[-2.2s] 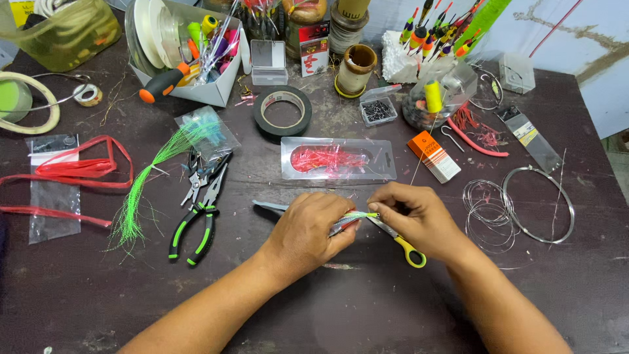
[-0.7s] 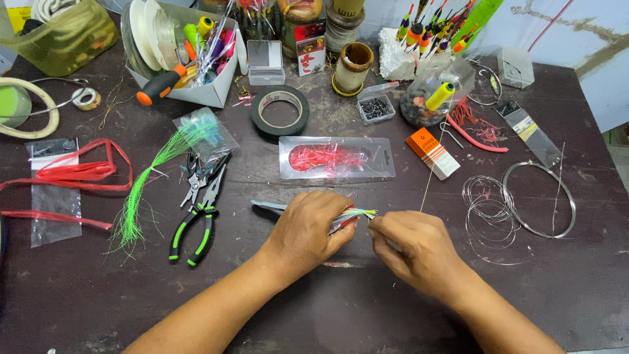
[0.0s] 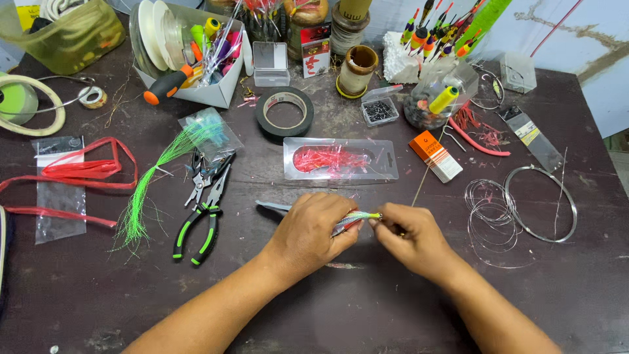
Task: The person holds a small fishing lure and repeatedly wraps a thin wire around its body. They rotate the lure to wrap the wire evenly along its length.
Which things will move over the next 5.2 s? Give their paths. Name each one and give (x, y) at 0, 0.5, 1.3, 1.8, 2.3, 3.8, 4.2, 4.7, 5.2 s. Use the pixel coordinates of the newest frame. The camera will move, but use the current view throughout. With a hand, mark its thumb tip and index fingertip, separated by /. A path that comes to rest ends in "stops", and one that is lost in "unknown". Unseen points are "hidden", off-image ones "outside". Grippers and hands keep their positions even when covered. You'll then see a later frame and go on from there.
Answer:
thin yellow wrapping thread: (420, 187) (431, 181) (417, 194) (418, 173) (423, 192) (415, 181) (427, 186) (415, 180) (431, 190)
right hand: (375, 225)/(374, 225) (376, 219)/(371, 217) (372, 238)/(368, 236) (381, 207)/(373, 205) (374, 238)/(371, 237) (376, 220)/(369, 218) (383, 231)/(377, 229) (378, 215)/(372, 214) (384, 229)/(377, 231)

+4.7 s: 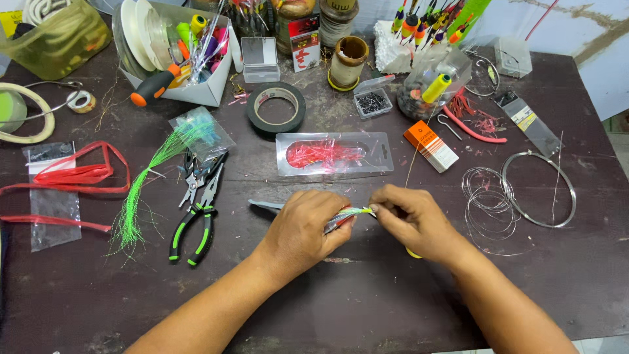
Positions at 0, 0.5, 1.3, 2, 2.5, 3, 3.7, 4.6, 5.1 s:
thin yellow wrapping thread: (410, 171) (425, 180) (416, 180) (416, 168) (414, 188) (415, 172) (418, 193) (409, 183) (418, 189)
right hand: (374, 208)/(367, 207) (379, 222)/(373, 224) (375, 222)/(369, 220) (380, 207)/(371, 207) (375, 235)/(371, 236) (379, 211)/(373, 211) (373, 238)/(370, 241) (373, 229)/(366, 228) (375, 239)/(380, 243)

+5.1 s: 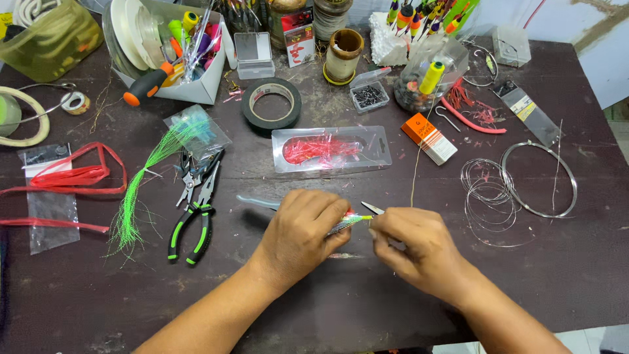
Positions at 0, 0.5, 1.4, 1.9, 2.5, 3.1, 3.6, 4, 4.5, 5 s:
tinsel fishing lure: (343, 222) (342, 225) (333, 215) (332, 216) (329, 213) (331, 220) (326, 215) (326, 218) (320, 212) (326, 218)
thin yellow wrapping thread: (414, 182) (408, 174) (414, 172) (409, 156) (417, 184) (409, 164) (421, 186) (421, 165) (411, 183) (425, 162)
left hand: (350, 226)/(344, 212) (352, 227)/(346, 215) (350, 230)/(328, 200) (349, 229)/(331, 204) (347, 222)/(325, 201) (349, 231)/(326, 203) (345, 225)/(322, 200) (336, 227)/(321, 203) (334, 218)/(315, 199) (344, 227)/(321, 202)
right hand: (372, 233)/(377, 237) (368, 220)/(362, 222) (374, 213)/(362, 214) (369, 191)/(358, 191) (366, 232)/(364, 235) (372, 203)/(361, 207) (366, 232)/(359, 232) (372, 206)/(366, 206) (357, 232)/(361, 238) (373, 206)/(361, 210)

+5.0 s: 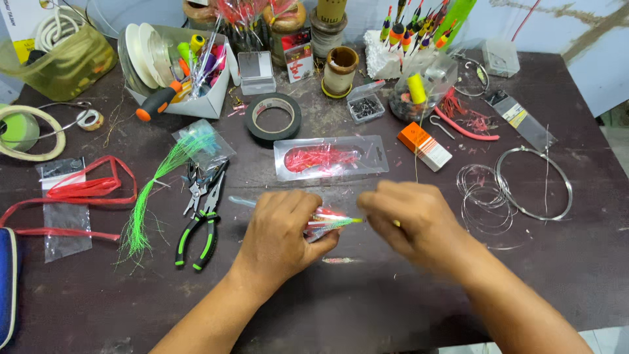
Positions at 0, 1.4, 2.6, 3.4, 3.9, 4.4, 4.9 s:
tinsel fishing lure: (325, 222) (331, 171) (323, 170) (319, 170) (315, 168) (328, 187) (309, 169)
thin yellow wrapping thread: (416, 165) (469, 127) (468, 133) (434, 130) (452, 134) (467, 123) (423, 124)
left hand: (343, 230)/(320, 207) (347, 187)/(316, 169) (342, 187)/(311, 164) (339, 184)/(306, 166) (331, 185)/(300, 166) (347, 199)/(320, 177) (328, 189)/(298, 165)
right hand: (368, 208)/(357, 212) (407, 159)/(397, 161) (394, 177)/(389, 177) (370, 169)/(357, 167) (381, 192)/(383, 196) (409, 156)/(398, 157) (360, 166)/(348, 153)

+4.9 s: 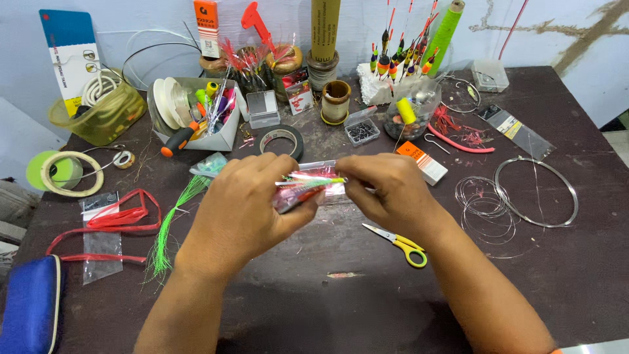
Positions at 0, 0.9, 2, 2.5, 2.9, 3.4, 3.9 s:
tinsel fishing lure: (301, 187) (313, 187) (302, 186) (301, 182) (320, 202) (293, 175) (305, 184)
thin yellow wrapping thread: (398, 142) (423, 146) (396, 146) (409, 150) (410, 138) (398, 151) (411, 148)
left hand: (318, 203)/(291, 184) (328, 200)/(299, 185) (318, 199)/(291, 181) (317, 192)/(289, 178) (337, 210)/(309, 191) (313, 184)/(291, 165) (321, 196)/(294, 181)
right hand: (347, 182)/(335, 171) (370, 184)/(370, 189) (339, 186)/(337, 183) (352, 195)/(349, 193) (375, 166)/(366, 169) (344, 187)/(352, 198) (356, 187)/(351, 187)

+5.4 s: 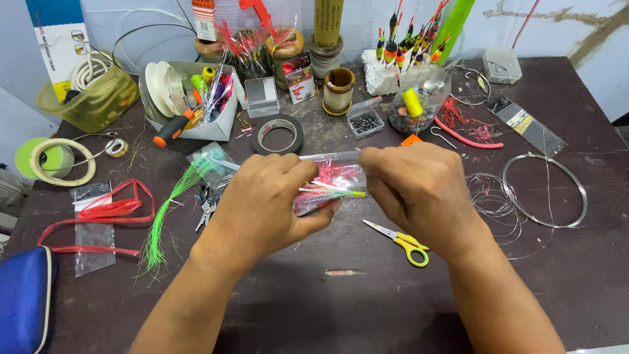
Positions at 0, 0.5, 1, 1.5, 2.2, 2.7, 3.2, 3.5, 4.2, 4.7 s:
tinsel fishing lure: (318, 198) (301, 174) (312, 186) (307, 180) (316, 193) (308, 180) (318, 197) (309, 181) (319, 194) (302, 179)
thin yellow wrapping thread: (415, 136) (401, 140) (422, 141) (407, 138) (407, 136) (417, 145) (413, 136) (406, 139) (414, 135) (399, 140)
left hand: (334, 209)/(309, 183) (316, 185)/(292, 165) (327, 197)/(301, 179) (326, 188)/(296, 175) (333, 208)/(310, 182) (322, 194)/(295, 174) (335, 205)/(311, 183) (328, 191)/(297, 178) (335, 204)/(309, 182) (318, 193)/(290, 176)
right hand: (366, 165)/(369, 171) (346, 182)/(355, 193) (359, 181)/(359, 185) (352, 181)/(346, 180) (359, 175)/(350, 172) (361, 196)/(370, 207) (368, 168)/(358, 170) (353, 186)/(363, 196) (367, 172)/(359, 170) (340, 181)/(341, 186)

